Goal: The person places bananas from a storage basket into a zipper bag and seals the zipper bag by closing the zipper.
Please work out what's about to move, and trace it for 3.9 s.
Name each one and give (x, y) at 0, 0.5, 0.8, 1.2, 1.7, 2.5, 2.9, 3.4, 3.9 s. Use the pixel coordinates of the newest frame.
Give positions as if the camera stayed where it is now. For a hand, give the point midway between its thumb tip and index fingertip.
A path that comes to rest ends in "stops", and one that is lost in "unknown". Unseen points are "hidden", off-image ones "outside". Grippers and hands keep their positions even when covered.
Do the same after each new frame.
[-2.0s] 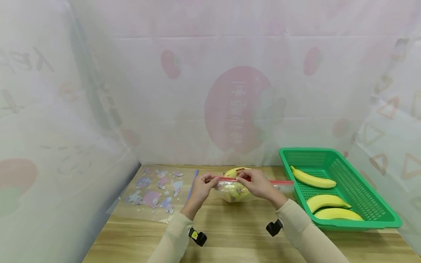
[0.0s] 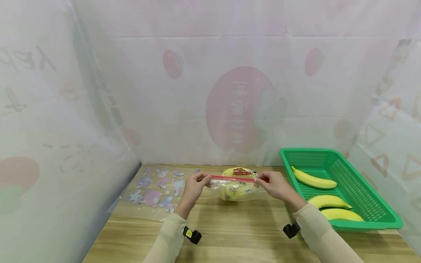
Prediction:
left hand: (206, 177) (205, 176) (204, 176) (204, 176) (203, 177) (204, 176) (205, 178) (210, 185) unknown
right hand: (250, 181) (253, 181) (256, 182) (261, 182) (267, 183) (271, 182) stops

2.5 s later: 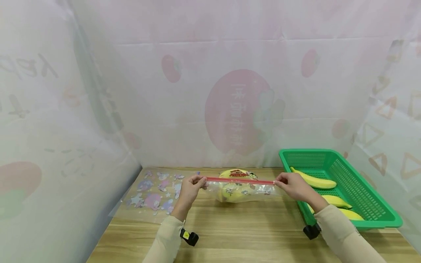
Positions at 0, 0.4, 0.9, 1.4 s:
left hand: (202, 178) (203, 180) (208, 186) unknown

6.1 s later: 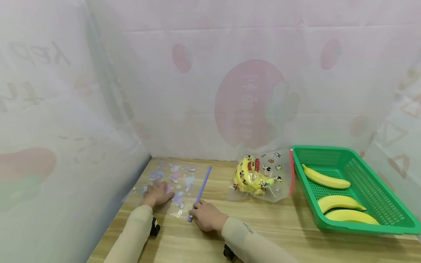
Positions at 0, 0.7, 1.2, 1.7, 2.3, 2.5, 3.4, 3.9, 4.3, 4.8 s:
purple-zipper clear cartoon bag: (171, 188) (181, 191) (182, 192) (183, 190) (184, 190) (185, 189) (204, 185) (218, 181) (228, 184) (230, 184)
left hand: (165, 188) (177, 194) (189, 209) (203, 219) (197, 214) (194, 206) (190, 169) (203, 161) (215, 164) (217, 164)
right hand: (186, 216) (197, 220) (206, 201) (209, 193) (210, 195) (211, 195) (220, 167) (228, 163) (222, 165) (222, 163)

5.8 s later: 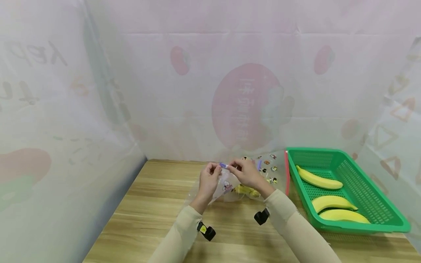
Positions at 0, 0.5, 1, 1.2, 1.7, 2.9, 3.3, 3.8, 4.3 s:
left hand: (215, 166) (213, 165) (214, 166) (213, 166) (211, 165) (200, 163) (197, 162) (193, 162) (189, 161)
right hand: (222, 168) (225, 169) (226, 170) (226, 171) (225, 171) (234, 171) (236, 172) (240, 172) (244, 172)

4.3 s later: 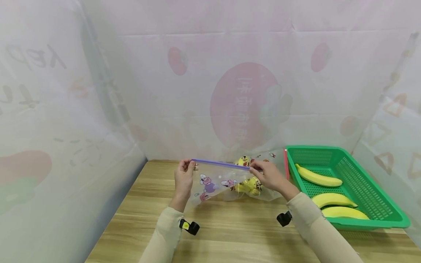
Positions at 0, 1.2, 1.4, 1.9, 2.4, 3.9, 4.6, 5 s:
purple-zipper clear cartoon bag: (223, 182) (223, 182) (223, 182) (222, 181) (228, 183) (227, 181) (231, 181) (229, 189)
left hand: (189, 161) (183, 162) (184, 163) (186, 164) (202, 183) (228, 186) (227, 175) (230, 179)
right hand: (243, 170) (252, 169) (253, 169) (256, 166) (261, 161) (251, 160) (249, 165) (245, 167)

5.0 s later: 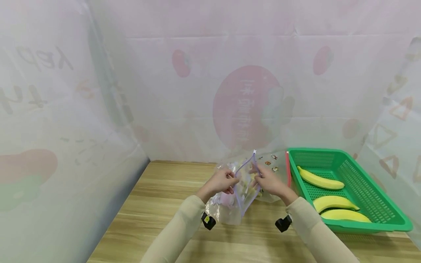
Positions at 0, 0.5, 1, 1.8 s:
left hand: (233, 181) (230, 170) (220, 163) unknown

